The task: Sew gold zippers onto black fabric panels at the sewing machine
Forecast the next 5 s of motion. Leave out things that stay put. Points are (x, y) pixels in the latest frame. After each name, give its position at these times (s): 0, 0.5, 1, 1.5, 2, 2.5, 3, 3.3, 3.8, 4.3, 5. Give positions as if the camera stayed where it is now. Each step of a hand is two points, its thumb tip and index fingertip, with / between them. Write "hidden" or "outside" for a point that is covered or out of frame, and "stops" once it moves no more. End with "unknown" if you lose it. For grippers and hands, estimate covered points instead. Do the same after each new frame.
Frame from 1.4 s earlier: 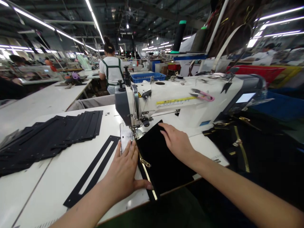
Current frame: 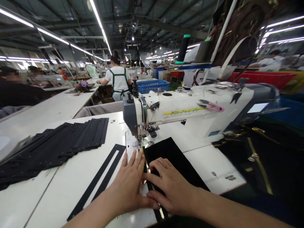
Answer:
black fabric panel with gold zipper: (170, 171) (168, 176) (168, 175) (169, 174) (172, 180) (176, 179) (175, 170) (175, 168) (176, 172) (175, 181) (167, 160)
black slotted zipper trim strip: (101, 179) (101, 179) (102, 193) (109, 197) (117, 187) (150, 186) (139, 186) (134, 180) (140, 182) (151, 184) (149, 167)
left hand: (156, 210)/(147, 156) (158, 212)/(147, 155) outside/(103, 196) outside/(111, 200) (110, 168)/(121, 160) (142, 169)/(149, 163) (141, 170)/(146, 159) (139, 170)/(146, 159) (140, 168)/(148, 159) (140, 170)/(148, 163) (138, 154)/(145, 150)
right hand: (149, 193)/(146, 181) (152, 171)/(145, 155) (151, 182)/(143, 160) (148, 176)/(144, 157) (154, 173)/(146, 158) (157, 172)/(146, 157) (158, 170)/(149, 154) (159, 171)/(151, 152) (160, 170)/(154, 152) (158, 172)/(145, 158) (152, 158)/(141, 146)

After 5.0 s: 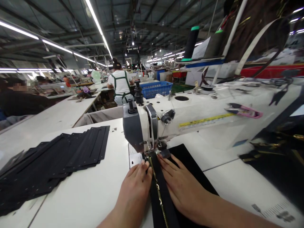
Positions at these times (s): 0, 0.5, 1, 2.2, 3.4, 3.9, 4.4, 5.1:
black fabric panel with gold zipper: (185, 187) (184, 182) (186, 191) (188, 190) (177, 164) (178, 168) (176, 167) (180, 167)
black slotted zipper trim strip: (160, 191) (160, 188) (161, 197) (158, 191) (152, 173) (156, 177) (157, 175) (156, 174)
left hand: (146, 177)/(154, 170) (149, 178)/(155, 169) (151, 176)/(155, 169) (147, 187)/(154, 182) (142, 180)/(151, 168) (146, 183)/(157, 173) (148, 183)/(157, 175) (152, 194)/(158, 190)
right hand: (164, 182)/(149, 166) (164, 183)/(150, 169) (164, 182)/(151, 168) outside (155, 176)/(151, 170) (156, 162)/(154, 163) (157, 154)/(156, 156) (165, 206)/(154, 200)

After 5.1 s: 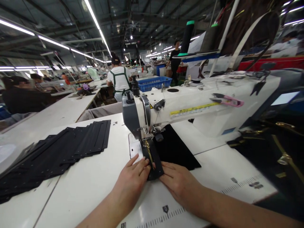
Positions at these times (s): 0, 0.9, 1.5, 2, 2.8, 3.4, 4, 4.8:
black fabric panel with gold zipper: (172, 149) (168, 139) (167, 138) (167, 136) (167, 136) (167, 136) (170, 141) (163, 156)
black slotted zipper trim strip: (152, 156) (148, 144) (147, 145) (147, 143) (146, 144) (146, 144) (148, 143) (162, 141)
left hand: (148, 170)/(153, 168) (144, 153)/(148, 151) (144, 153)/(148, 153) (144, 153)/(147, 151) (145, 152)/(147, 152) (142, 149)/(145, 150) (163, 172)/(167, 160) (135, 163)/(137, 165)
right hand: (158, 178)/(150, 176) (153, 154)/(148, 157) (154, 154)/(149, 156) (153, 152)/(149, 154) (151, 149)/(147, 148) (150, 147)/(148, 149) (178, 161)/(173, 161) unknown

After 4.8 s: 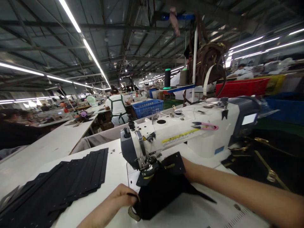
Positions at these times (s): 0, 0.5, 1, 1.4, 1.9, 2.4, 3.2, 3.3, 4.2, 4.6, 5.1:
black fabric panel with gold zipper: (164, 187) (181, 198) (179, 198) (175, 199) (175, 198) (175, 199) (174, 196) (174, 197) (164, 198) (169, 226) (162, 216)
black slotted zipper trim strip: (161, 170) (170, 175) (164, 171) (168, 169) (167, 169) (168, 168) (166, 164) (166, 164) (161, 180) (168, 200) (161, 187)
left hand: (137, 199)/(139, 201) (190, 224)/(192, 202) (147, 195)/(150, 190) (142, 178)/(143, 180) (146, 186)/(148, 186) (146, 185)/(150, 184) (147, 180)/(148, 182) (147, 180)/(147, 181) (142, 186)/(146, 185) (148, 212)/(156, 207) (156, 187)/(157, 188)

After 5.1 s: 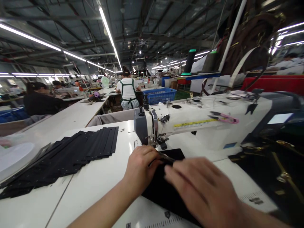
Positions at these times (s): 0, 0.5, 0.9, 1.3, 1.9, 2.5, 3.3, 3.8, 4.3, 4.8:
black fabric panel with gold zipper: (164, 181) (181, 176) (183, 179) (182, 178) (176, 170) (181, 178) (176, 172) (176, 169) (173, 161) (171, 153)
black slotted zipper trim strip: (165, 160) (159, 175) (161, 185) (159, 179) (158, 174) (162, 184) (160, 180) (160, 179) (158, 169) (155, 159)
left hand: (160, 160)/(162, 162) (149, 183)/(156, 187) (148, 172)/(155, 167) (149, 176)/(155, 168) (145, 173)/(151, 158) (150, 169)/(157, 163) (149, 175)/(155, 163) (149, 174)/(156, 168) (149, 165)/(155, 161) (150, 158)/(154, 158)

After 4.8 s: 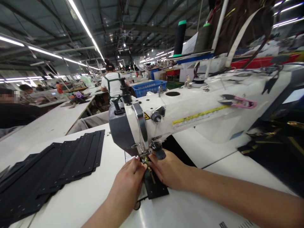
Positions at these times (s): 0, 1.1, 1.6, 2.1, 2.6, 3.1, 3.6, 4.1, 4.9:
black fabric panel with gold zipper: (171, 158) (164, 163) (168, 161) (173, 162) (173, 163) (171, 157) (169, 156) (171, 160) (171, 151)
black slotted zipper trim strip: (151, 171) (145, 171) (147, 168) (147, 168) (148, 169) (148, 164) (150, 162) (150, 167) (146, 159)
left hand: (143, 171)/(149, 169) (141, 194)/(150, 189) (141, 187)/(147, 178) (145, 187)/(151, 187) (147, 187)/(153, 185) (144, 180)/(151, 180) (146, 182)/(151, 180) (148, 184)/(152, 180) (144, 174)/(150, 172)
right hand: (151, 162)/(148, 164) (154, 170)/(151, 171) (154, 181)/(148, 183) (156, 190)/(152, 189) (156, 194)/(150, 175) (152, 162)/(156, 164) (149, 160)/(156, 161) (153, 187)/(148, 174) (153, 173)/(145, 170)

